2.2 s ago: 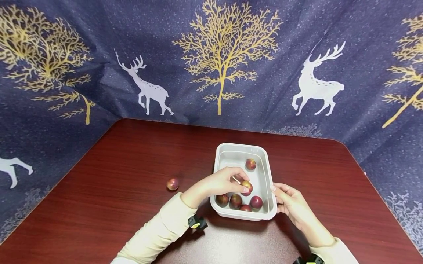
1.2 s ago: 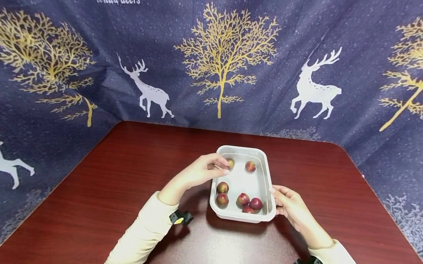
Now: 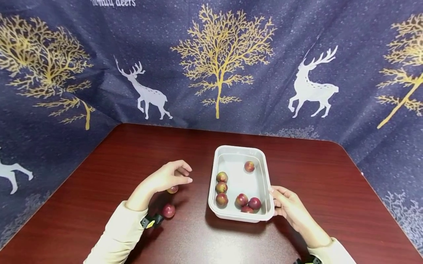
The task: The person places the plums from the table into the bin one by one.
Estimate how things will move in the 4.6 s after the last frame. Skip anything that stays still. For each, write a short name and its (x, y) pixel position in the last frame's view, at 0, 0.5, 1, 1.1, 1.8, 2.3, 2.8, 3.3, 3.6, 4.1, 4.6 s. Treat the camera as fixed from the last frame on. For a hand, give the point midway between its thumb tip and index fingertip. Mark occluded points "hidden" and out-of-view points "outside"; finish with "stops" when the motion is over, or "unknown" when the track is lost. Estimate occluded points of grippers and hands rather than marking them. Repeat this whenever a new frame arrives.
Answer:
red and yellow plum: (172, 188) (171, 188) (169, 188) (169, 188) (167, 191) (168, 192) (179, 191) (187, 191) (190, 191) (193, 184) (204, 175)
left hand: (189, 178) (182, 190) (179, 184) (179, 185) (173, 190) (174, 190) (184, 188) (191, 187) (193, 187) (195, 178) (204, 169)

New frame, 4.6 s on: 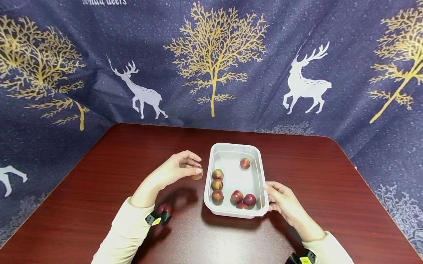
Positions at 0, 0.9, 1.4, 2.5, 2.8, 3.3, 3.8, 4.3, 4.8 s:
red and yellow plum: (197, 173) (225, 170) (228, 173) (237, 187) stops
left hand: (199, 167) (230, 166) (238, 170) (226, 166) (214, 167) (197, 172) (177, 186) (166, 202) (170, 209)

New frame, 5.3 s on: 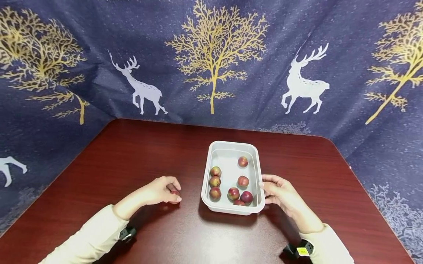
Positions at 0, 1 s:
dark red plum: (174, 197) (202, 165)
left hand: (178, 196) (204, 165)

